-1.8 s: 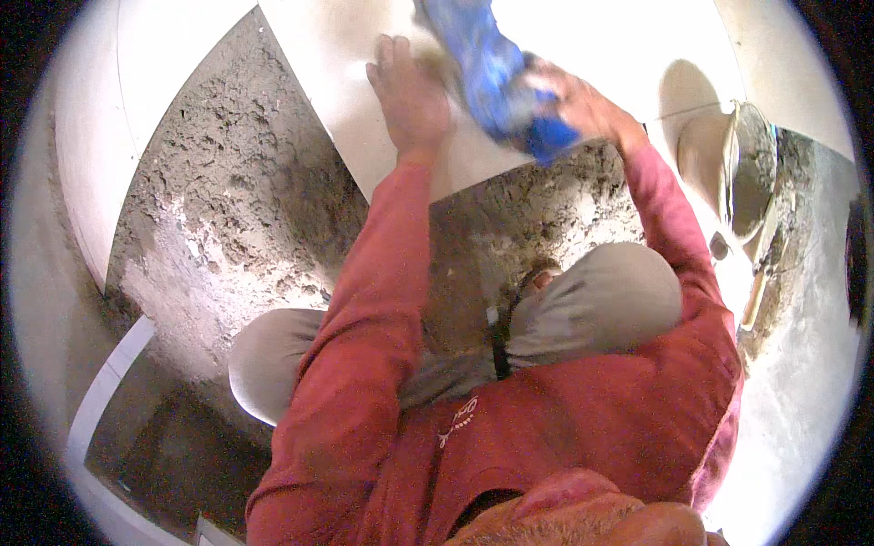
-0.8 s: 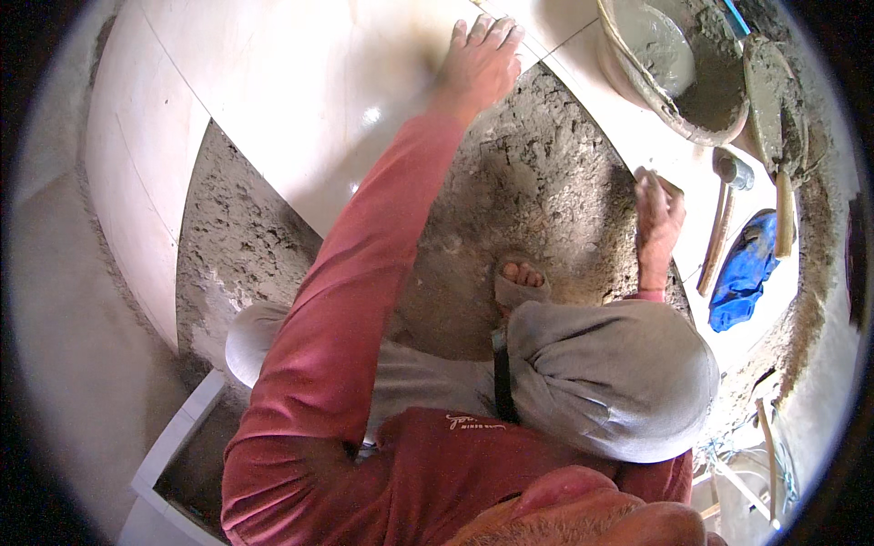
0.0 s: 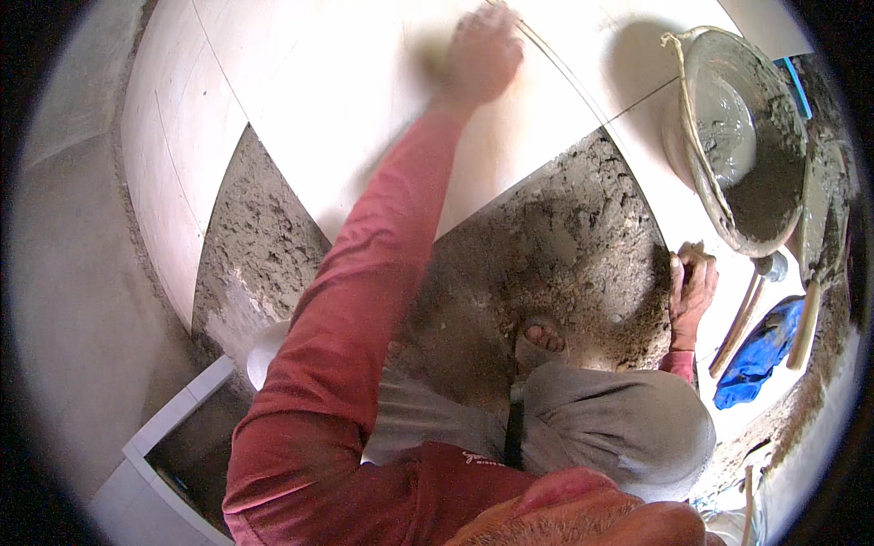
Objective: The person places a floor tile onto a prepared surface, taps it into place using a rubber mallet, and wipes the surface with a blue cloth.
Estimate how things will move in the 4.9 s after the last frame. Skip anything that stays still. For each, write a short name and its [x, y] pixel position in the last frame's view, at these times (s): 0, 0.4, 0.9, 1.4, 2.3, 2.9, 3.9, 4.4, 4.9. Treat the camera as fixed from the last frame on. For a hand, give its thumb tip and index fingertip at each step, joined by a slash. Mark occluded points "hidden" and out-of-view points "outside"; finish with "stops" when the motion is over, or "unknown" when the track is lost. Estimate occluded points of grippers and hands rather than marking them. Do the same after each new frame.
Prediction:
rubber mallet with wooden handle: [747, 308] [747, 308] [747, 308] [747, 308] [720, 327] outside [415, 14] [408, 22] [384, 16]
left hand: [525, 45]/[513, 13] outside outside [594, 132]/[577, 83] [448, 104]/[400, 47] [443, 108]/[396, 48] [442, 107]/[393, 49] [440, 103]/[380, 65] [438, 104]/[379, 63]
right hand: [678, 259]/[689, 253] [689, 262]/[691, 259] [692, 260]/[695, 256] [714, 275]/[722, 266] [693, 340]/[698, 336] [490, 20]/[519, 8] [457, 57]/[491, 54] [452, 62]/[490, 56] [458, 84]/[489, 72]

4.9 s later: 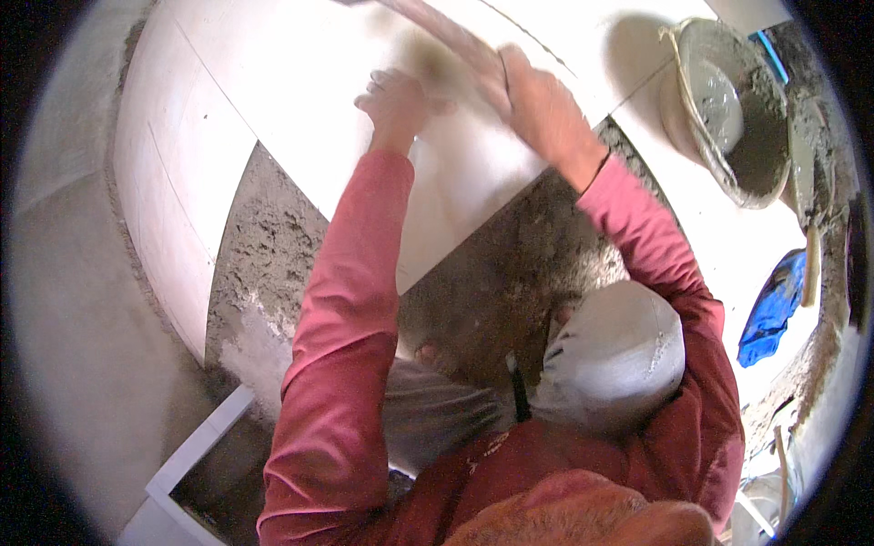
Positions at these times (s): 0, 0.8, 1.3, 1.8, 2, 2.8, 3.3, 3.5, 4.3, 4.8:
rubber mallet with wooden handle: [430, 19] [453, 66] outside outside outside outside outside [445, 10] [457, 49] [475, 20]
left hand: [451, 108]/[390, 72] [452, 104]/[393, 69] [456, 91]/[395, 48] outside outside [467, 47]/[448, 14] [443, 143]/[385, 102] stops
right hand: [481, 85]/[505, 72] [488, 137]/[501, 124] [464, 14]/[477, 20] [474, 12]/[488, 18] [472, 13]/[486, 20] [481, 2]/[487, 20] [461, 34]/[486, 40] [471, 73]/[495, 57] [484, 81]/[511, 71] [481, 66]/[508, 58]

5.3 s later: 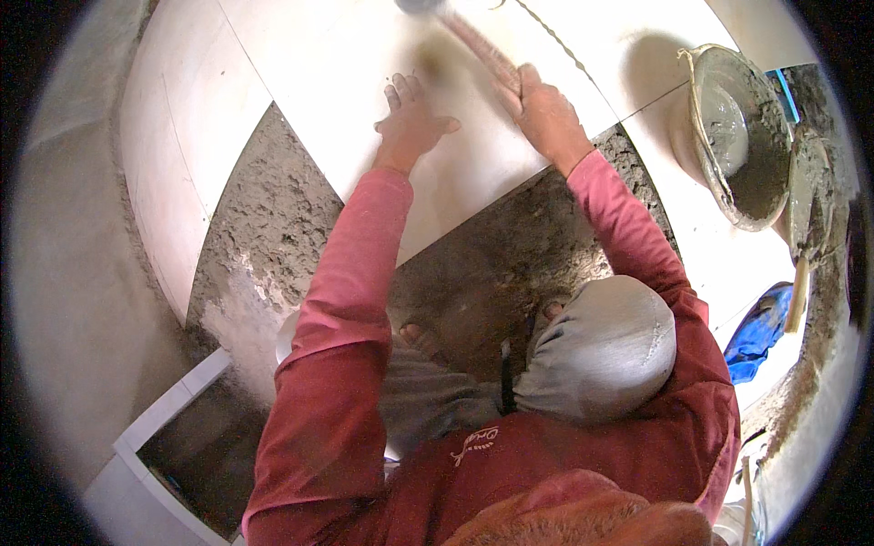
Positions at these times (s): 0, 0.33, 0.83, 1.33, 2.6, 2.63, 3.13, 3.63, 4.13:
blue cloth: [758, 333] [758, 333] [758, 333] [758, 333] [758, 333] [758, 333] [768, 319] [789, 394] [820, 206]
rubber mallet with wooden handle: [468, 37] [446, 35] [450, 33] [704, 282] [740, 286] stops
left hand: [459, 127]/[408, 80] [460, 128]/[410, 81] [465, 123]/[413, 76] [449, 123]/[405, 76] [458, 121]/[480, 68] [457, 120]/[480, 68] [436, 117]/[473, 67] [446, 115]/[478, 70] [485, 95]/[485, 70]
right hand: [491, 77]/[519, 72] [476, 78]/[505, 67] [486, 83]/[513, 85] [685, 317]/[696, 321] [564, 208]/[570, 202] [565, 207]/[571, 201] [751, 327]/[764, 334] [799, 441]/[802, 449] unknown

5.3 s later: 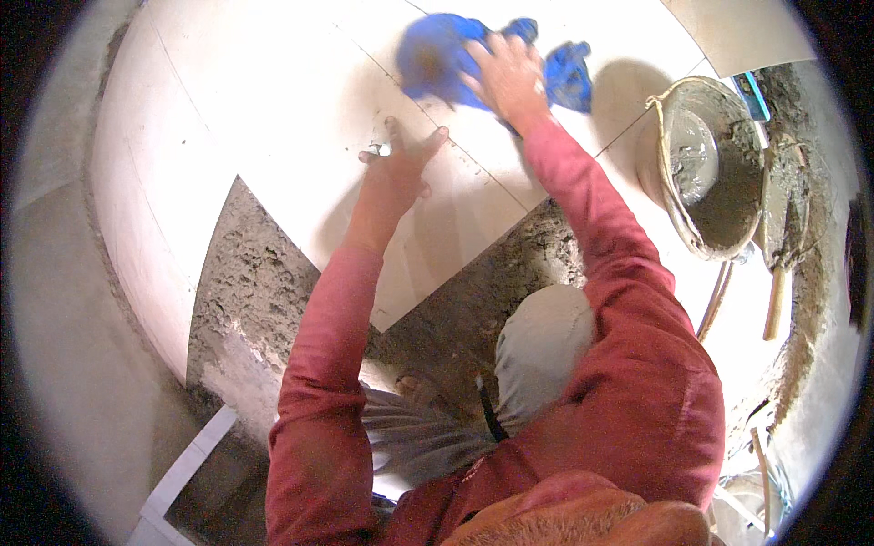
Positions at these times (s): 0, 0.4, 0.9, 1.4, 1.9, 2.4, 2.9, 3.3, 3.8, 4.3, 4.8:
blue cloth: [485, 64] [619, 263] [517, 130] [458, 2] [406, 8] outside [468, 14] [535, 121] [502, 91] [439, 74] [595, 287]
thin guide string: [448, 138] [451, 127] [466, 127] [483, 141] [477, 141] [471, 141] [467, 134] [455, 127] [466, 121] [462, 126] hidden
left hand: [418, 184]/[441, 130] [423, 172]/[435, 122] [432, 160]/[446, 126] [442, 156]/[449, 132] [425, 165]/[427, 138] [420, 160]/[448, 130] [422, 168]/[447, 127] [424, 148]/[446, 127] [425, 154]/[448, 118] [428, 162]/[439, 129] [425, 173]/[407, 142]
right hand: [467, 76]/[472, 46] [626, 273]/[643, 249] [533, 134]/[534, 93] outside [319, 5]/outside outside outside [544, 124]/[544, 97] [493, 53]/[501, 19] [419, 84]/[393, 71] [613, 308]/[605, 287]

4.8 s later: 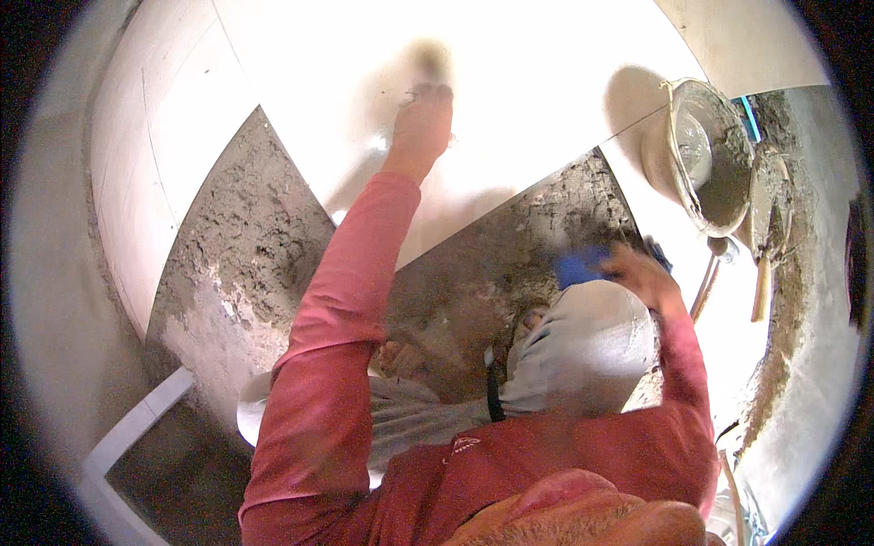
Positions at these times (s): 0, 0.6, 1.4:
blue cloth: [594, 265] [730, 316] [730, 316]
rubber mallet with wooden handle: [709, 276] [709, 276] [709, 312]
left hand: [449, 132]/[441, 99] [501, 50]/[487, 20] outside
right hand: [612, 284]/[605, 263] [691, 288]/[707, 272] [695, 332]/[700, 331]

